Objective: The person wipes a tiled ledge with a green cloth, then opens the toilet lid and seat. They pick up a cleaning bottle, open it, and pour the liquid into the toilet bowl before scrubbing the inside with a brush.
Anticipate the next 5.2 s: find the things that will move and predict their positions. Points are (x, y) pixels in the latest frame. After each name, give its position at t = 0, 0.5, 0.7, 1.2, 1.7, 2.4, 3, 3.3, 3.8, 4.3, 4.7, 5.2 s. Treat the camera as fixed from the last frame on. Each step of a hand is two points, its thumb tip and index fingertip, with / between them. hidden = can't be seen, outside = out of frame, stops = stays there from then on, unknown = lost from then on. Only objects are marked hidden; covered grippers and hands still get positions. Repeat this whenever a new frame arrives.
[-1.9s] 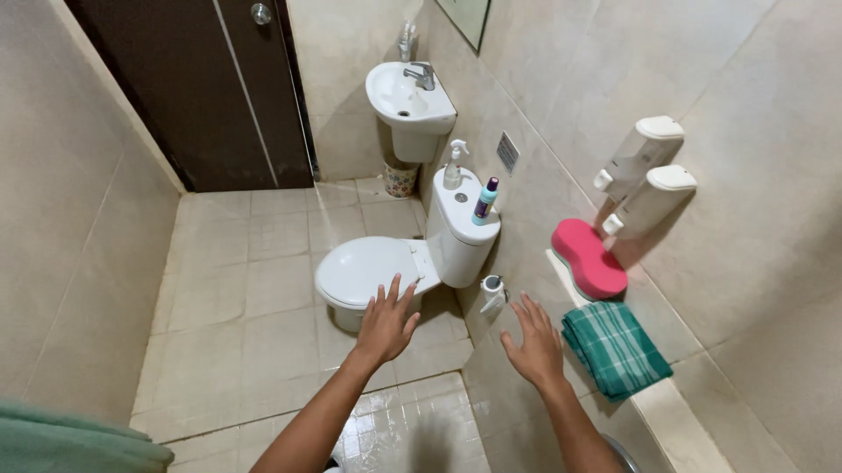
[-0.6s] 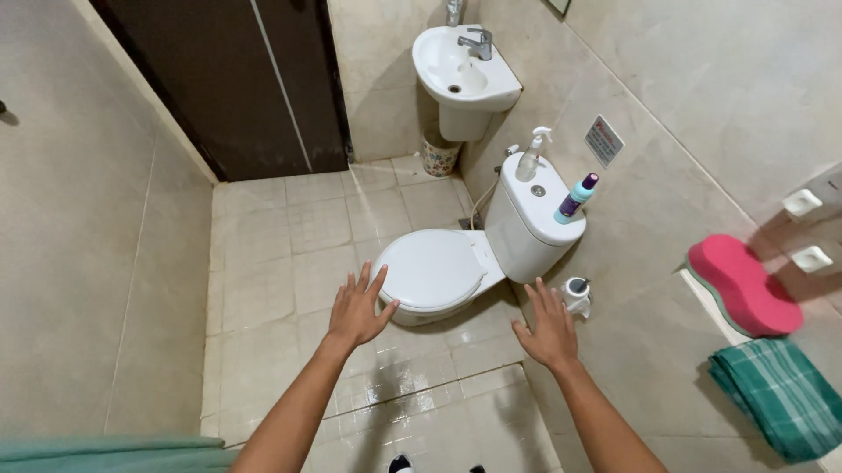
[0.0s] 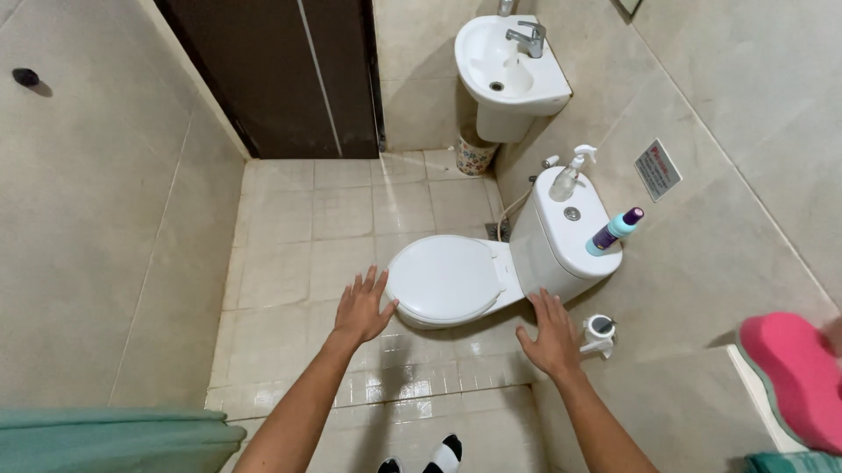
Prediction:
white toilet lid: (443, 279) (443, 279) (443, 279) (443, 279) (440, 272) (435, 260) (465, 245) (491, 246) (500, 238) (501, 238) (511, 252) (511, 252)
left hand: (396, 302)/(384, 270) (375, 289)/(363, 266) (367, 291)/(357, 270) (369, 297)/(362, 281) (376, 297)/(368, 281) (383, 281)/(382, 260) (438, 269)/(454, 245) (478, 265)/(495, 241) (523, 251)/(528, 237) (520, 261)/(529, 235) (467, 295)/(468, 264) (381, 319)/(376, 294)
right hand: (520, 328)/(534, 292) (486, 314)/(493, 280) (460, 304)/(467, 277) (411, 305)/(418, 279) (388, 298)/(390, 280) (398, 283)/(394, 272) (466, 276)/(465, 262) (499, 275)/(502, 261) (526, 271)/(532, 259) (525, 271)/(531, 256) (496, 297)/(504, 279) (429, 312)/(434, 295)

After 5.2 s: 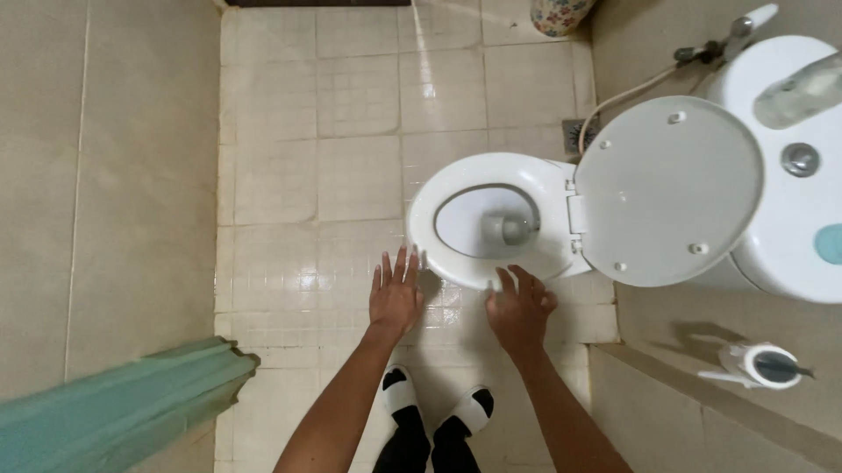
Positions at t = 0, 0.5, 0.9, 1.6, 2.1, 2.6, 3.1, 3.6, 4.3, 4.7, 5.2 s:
white toilet seat: (489, 221) (489, 221) (490, 223) (494, 220) (558, 211) (612, 204) (634, 202) (638, 206) (650, 233) stops
left hand: (419, 292)/(412, 253) (399, 278)/(395, 243) (406, 276)/(405, 244) (413, 269)/(423, 224) (495, 262)/(540, 221) (599, 248)/(632, 213) (657, 249)/(694, 205) (656, 245)/(701, 207) (615, 278)/(664, 227) (587, 309)/(648, 264) (534, 345)/(603, 305)
right hand: (492, 293)/(504, 271) (432, 277)/(440, 252) (429, 271)/(431, 248) (447, 269)/(439, 252) (547, 275)/(551, 255) (621, 274)/(637, 253) (655, 266)/(684, 242) (656, 268)/(679, 242) (654, 316)/(701, 281) (689, 369)/(738, 339) outside/(785, 456)

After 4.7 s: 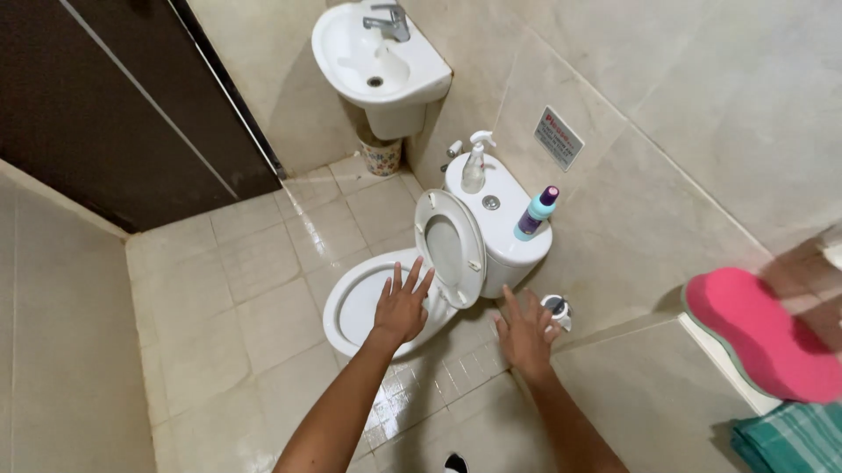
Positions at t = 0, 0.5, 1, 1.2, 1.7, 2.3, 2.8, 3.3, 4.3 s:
light blue and purple cleaner bottle: (534, 215) (534, 215) (534, 215) (534, 215) (534, 215) (534, 215) (549, 242) (544, 243) (533, 264)
purple bottle cap: (550, 196) (550, 196) (550, 196) (550, 196) (550, 196) (550, 196) (550, 211) (550, 224) (534, 253)
left hand: (418, 311)/(431, 269) (382, 340)/(400, 296) (394, 335)/(415, 291) (405, 322)/(428, 281) (447, 292)/(475, 252) (522, 264)/(540, 221) (534, 259)/(549, 219) (530, 260)/(542, 226) (520, 265)/(541, 246)
right hand: (496, 319)/(506, 288) (526, 361)/(538, 331) (533, 358)/(538, 353) (531, 349)/(538, 347) (536, 314)/(576, 292) (542, 271)/(581, 244) (529, 255)/(554, 227) (528, 252)/(542, 229) (518, 275)/(532, 246)

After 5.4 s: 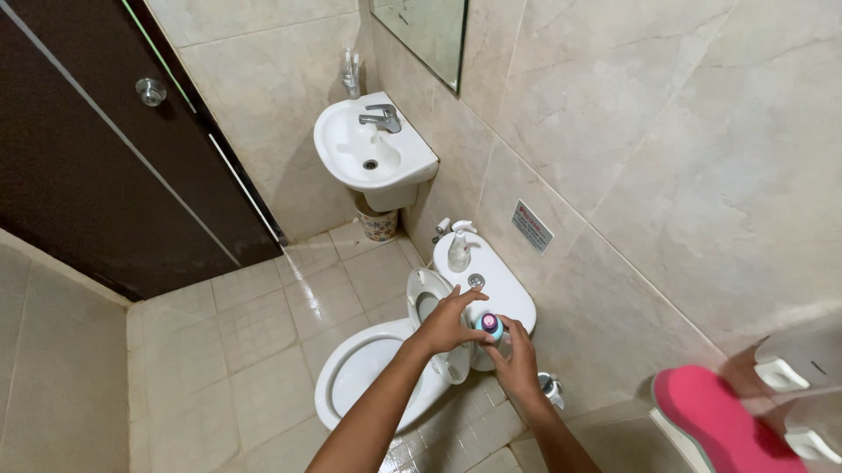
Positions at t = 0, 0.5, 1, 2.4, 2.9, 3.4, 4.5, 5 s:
light blue and purple cleaner bottle: (489, 328) (493, 328) (503, 328) (524, 329) (525, 332) (528, 338) (511, 328) (515, 334)
purple bottle cap: (489, 322) (494, 318) (507, 317) (525, 319) (527, 321) (510, 304) (487, 311) (486, 304)
left hand: (490, 343)/(487, 300) (491, 343)/(492, 300) (503, 350)/(505, 307) (522, 343)/(518, 305) (525, 341)/(522, 305) (511, 316)/(508, 297) (488, 320)/(488, 306) (491, 315)/(486, 290)
right hand: (486, 344)/(498, 316) (490, 343)/(501, 315) (500, 340)/(515, 314) (519, 345)/(531, 317) (518, 344)/(533, 318) (516, 346)/(536, 324) (499, 341)/(521, 325) (503, 347)/(523, 328)

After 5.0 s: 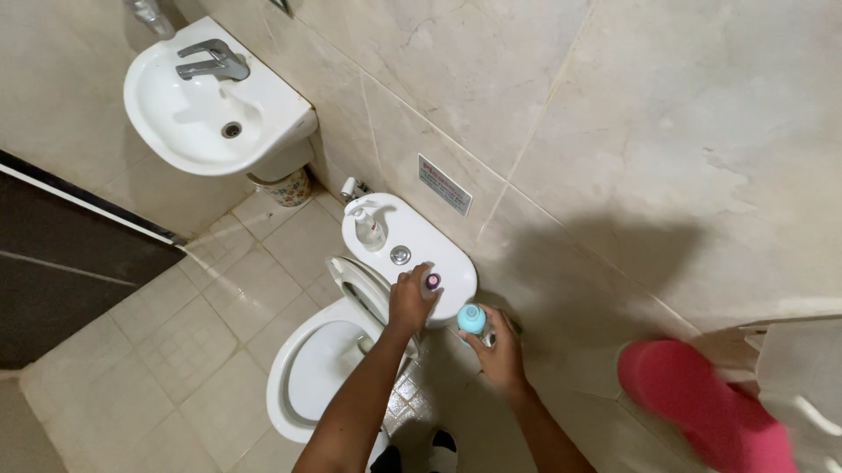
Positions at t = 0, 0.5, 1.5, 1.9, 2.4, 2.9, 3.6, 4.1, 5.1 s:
light blue and purple cleaner bottle: (471, 321) (479, 337) (485, 365) (481, 368) (478, 393) (405, 373) (349, 425) outside (330, 472)
left hand: (440, 292)/(428, 263) (483, 351)/(468, 307) (486, 376)/(484, 340) (488, 393)/(485, 358) (460, 409)/(479, 369) (440, 386)/(436, 355) (386, 444)/(380, 420) outside outside
right hand: (461, 333)/(478, 305) (473, 349)/(482, 320) (474, 382)/(485, 336) (467, 383)/(471, 345) (461, 387)/(463, 360) (449, 395)/(450, 366) (388, 442)/(394, 422) outside outside

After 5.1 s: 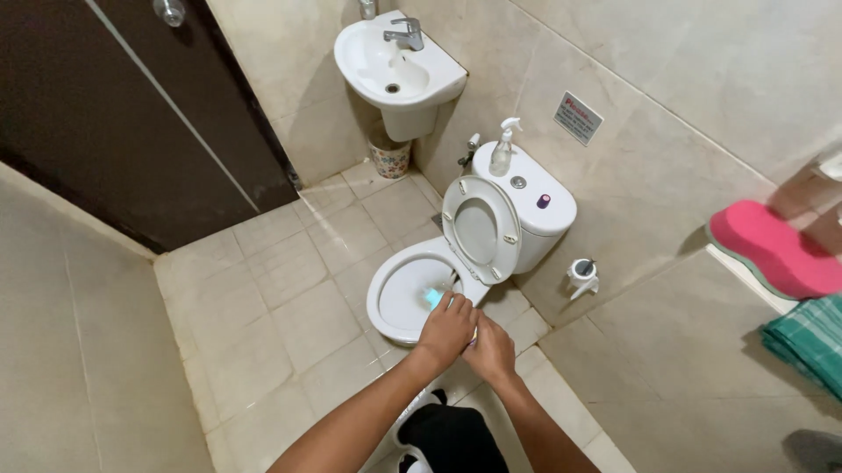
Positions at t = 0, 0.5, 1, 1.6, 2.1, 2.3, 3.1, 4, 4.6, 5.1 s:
light blue and purple cleaner bottle: (437, 300) (444, 263) (442, 251) (425, 248) (416, 249) (418, 252) (408, 287) (436, 281) (449, 273) (448, 270)
left hand: (461, 330)/(466, 310) (468, 296)/(474, 277) (459, 275)/(466, 264) (439, 274)/(445, 266) (424, 275)/(430, 269) (427, 278)/(433, 273) (414, 313)/(430, 293) (450, 294)/(455, 281) (456, 290)/(465, 279) (456, 287)/(464, 277)
right hand: (461, 338)/(470, 321) (458, 297)/(472, 283) (457, 283)/(468, 275) (432, 284)/(446, 277) (416, 289)/(434, 275) (423, 295)/(439, 279) (413, 322)/(426, 310) (459, 301)/(461, 294) (466, 296)/(469, 292) (464, 294)/(467, 289)

